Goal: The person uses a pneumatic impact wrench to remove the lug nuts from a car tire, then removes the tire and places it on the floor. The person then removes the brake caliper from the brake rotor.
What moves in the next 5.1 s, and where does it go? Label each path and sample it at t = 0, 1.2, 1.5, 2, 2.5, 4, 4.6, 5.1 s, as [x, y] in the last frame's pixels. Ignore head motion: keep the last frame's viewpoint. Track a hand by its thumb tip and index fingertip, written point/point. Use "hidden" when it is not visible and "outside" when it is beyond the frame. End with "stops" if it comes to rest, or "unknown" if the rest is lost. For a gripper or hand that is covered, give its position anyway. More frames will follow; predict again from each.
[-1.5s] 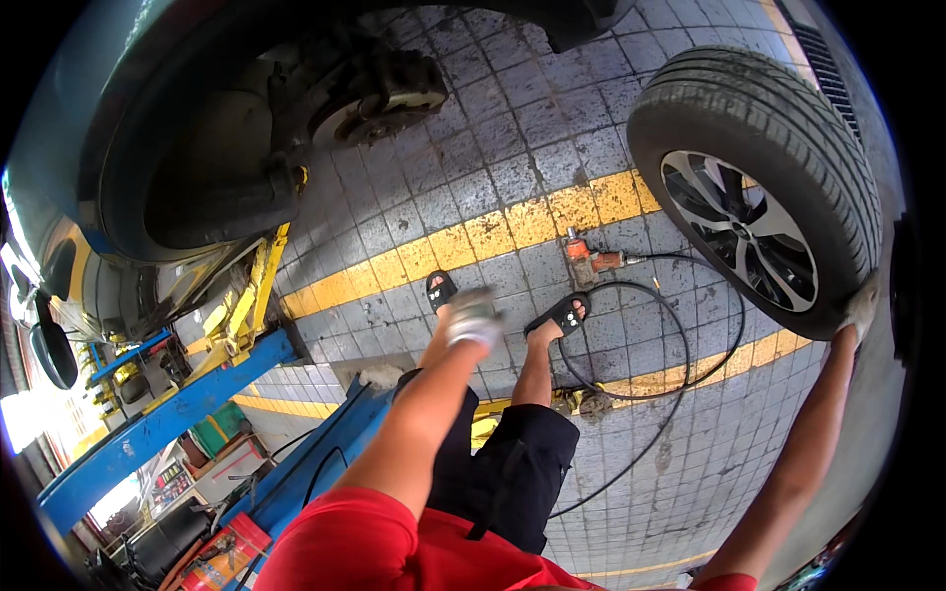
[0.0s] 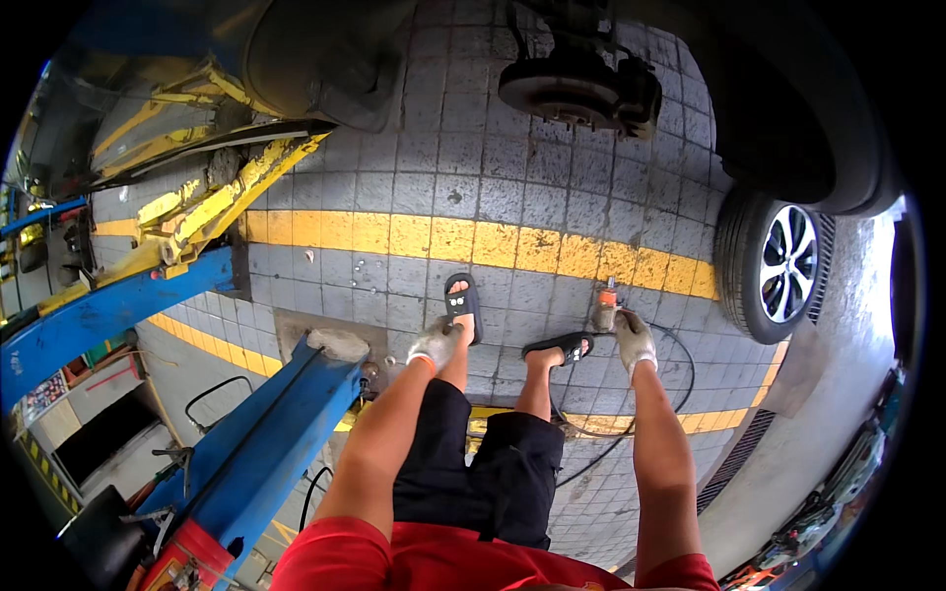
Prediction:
left hand: [457, 327]/[447, 318] [464, 329]/[457, 323] [511, 349]/[503, 344] [492, 341]/[481, 329] [514, 350]/[506, 339] [455, 333]/[447, 326] [486, 340]/[477, 332] [507, 340]/[497, 331]
right hand: [617, 317]/[615, 314] [556, 292]/[558, 291] [572, 342]/[573, 345] [607, 371]/[603, 375] [595, 355]/[591, 357] [560, 346]/[559, 348] [577, 356]/[572, 358] [594, 368]/[588, 371]

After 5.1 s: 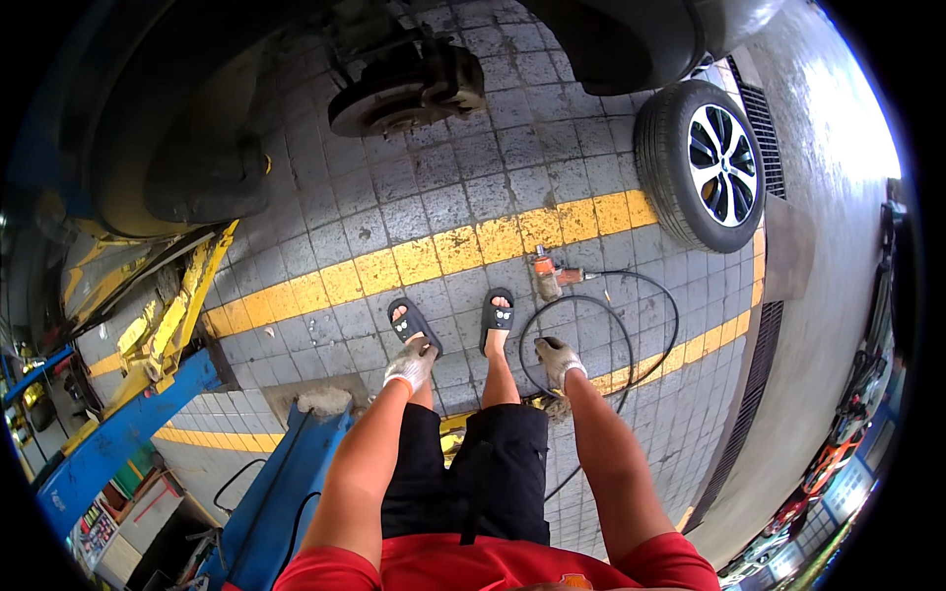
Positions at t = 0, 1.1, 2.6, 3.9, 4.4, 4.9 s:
left hand: [433, 347]/[426, 341] [373, 76]/[365, 74] outside [364, 75]/[357, 67] [382, 66]/[373, 71] [386, 64]/[377, 71]
right hand: [537, 341]/[534, 345] [442, 80]/[446, 55] [422, 71]/[422, 51] [428, 68]/[428, 50] [435, 63]/[434, 48] [450, 56]/[442, 43]

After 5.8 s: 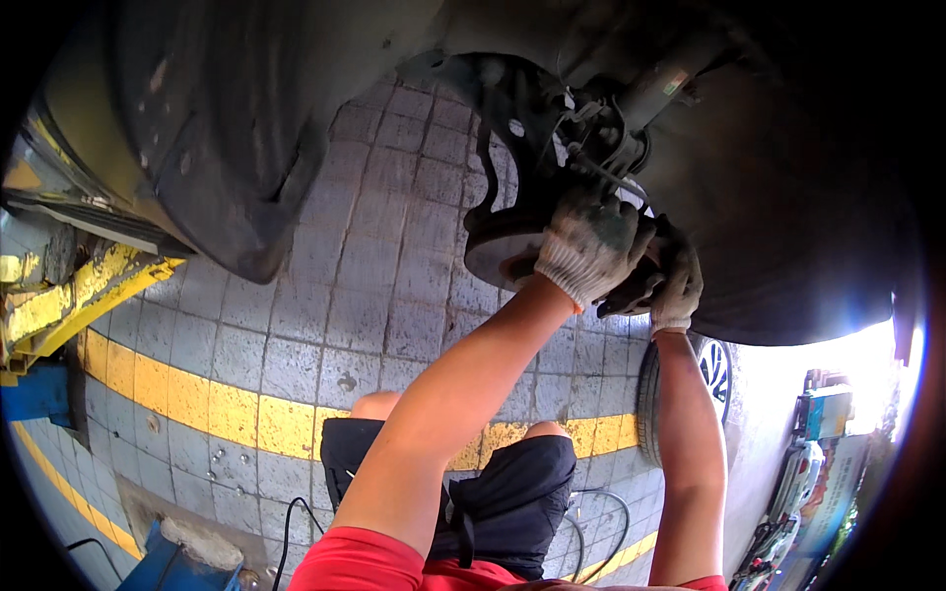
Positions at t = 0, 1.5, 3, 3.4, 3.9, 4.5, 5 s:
brake rotor and caliper assembly: [550, 259] [619, 275] [657, 299] [588, 262] [573, 255] [561, 251] [557, 250]
metal socket: hidden hidden [673, 302] [565, 124] [576, 121] [544, 103] hidden
left hand: [647, 229]/[620, 221] [611, 208]/[600, 193] [677, 323]/[667, 271] [577, 129]/[550, 104] [583, 137]/[571, 95] [544, 101]/[527, 91] [348, 381]/[341, 376]
right hand: [681, 254]/[669, 232] [661, 246]/[660, 225] [652, 313]/[672, 281] [635, 225]/[642, 209] [636, 228]/[639, 216] stops

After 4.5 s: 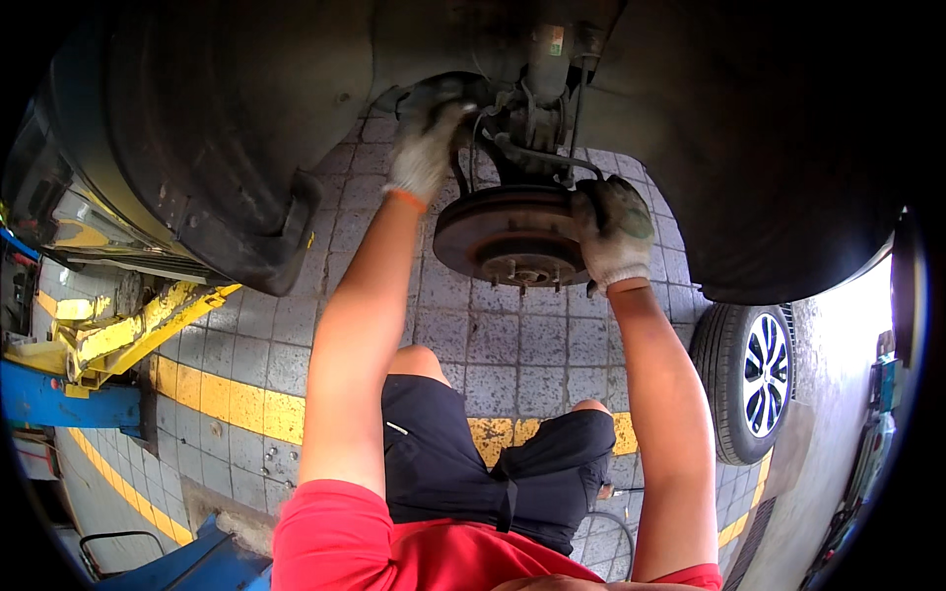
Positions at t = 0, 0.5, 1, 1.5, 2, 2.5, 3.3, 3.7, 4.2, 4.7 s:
metal socket: [467, 109] hidden hidden hidden hidden hidden hidden outside hidden hidden
left hand: [460, 108]/[454, 103] [392, 387]/[388, 384] [392, 388]/[386, 387] [494, 321]/[487, 312] [504, 477]/[506, 462] [427, 557]/[418, 526] [753, 540]/[744, 510] unknown
right hand: [581, 199]/[588, 189] [585, 200]/[589, 191] [584, 201]/[591, 198] [585, 196]/[591, 191] [562, 203]/[564, 191] outside/[566, 589] outside outside unknown

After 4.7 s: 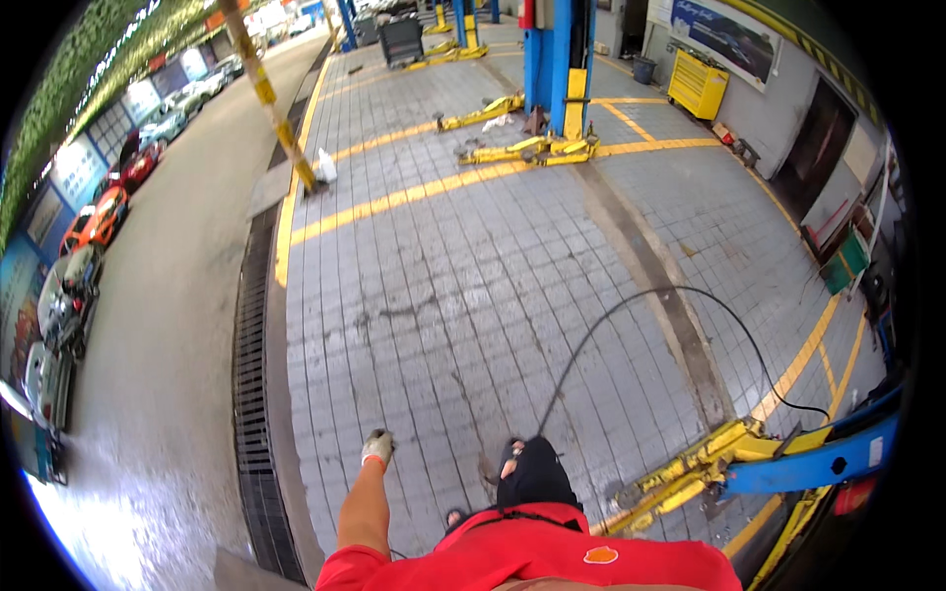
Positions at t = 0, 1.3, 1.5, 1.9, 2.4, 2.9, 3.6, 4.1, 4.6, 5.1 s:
metal socket: hidden hidden hidden hidden hidden hidden [644, 63] [654, 62] [676, 49] hidden
left hand: [389, 438]/[390, 438] [557, 155]/[553, 158] [552, 149]/[547, 153] [608, 119]/[606, 122] [621, 96]/[618, 99] [640, 93]/[638, 97] [648, 63]/[646, 65] [653, 59]/[653, 61] [675, 46]/[674, 49] [683, 41]/[683, 39]
right hand: [615, 513]/[616, 511] [654, 277]/[652, 285] [651, 162]/[651, 171] [686, 155]/[688, 163] [688, 124]/[689, 129] [701, 101]/[704, 106] [695, 75]/[696, 79] [695, 55]/[696, 57] [694, 40]/[694, 41] [693, 46]/[696, 47]

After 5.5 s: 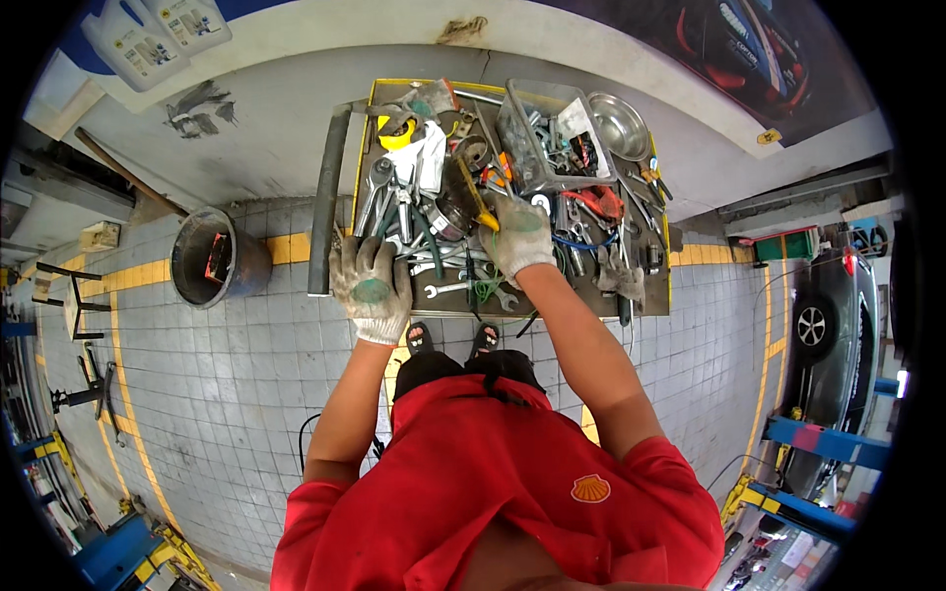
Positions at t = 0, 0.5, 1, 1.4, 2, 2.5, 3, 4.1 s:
yellow-handled wire brush: [471, 198] [489, 194] [388, 266] [294, 260] [306, 266] [327, 289] [320, 285] [370, 283]
thin green wire: [488, 284] [524, 290] [548, 308] [634, 289] [577, 283] stops
left hand: [401, 261]/[391, 245] [441, 272]/[435, 245] [419, 276]/[395, 250] [305, 247]/[288, 240] [322, 258]/[315, 253] [348, 276]/[344, 274] [339, 272]/[339, 269] [392, 274]/[395, 276]
right hand: [487, 229]/[495, 199] [492, 233]/[501, 203] [522, 268]/[510, 246] [702, 223]/[698, 204] [654, 230]/[632, 206] [560, 233]/[561, 210] [548, 223]/[555, 202] [508, 354]/[501, 338]

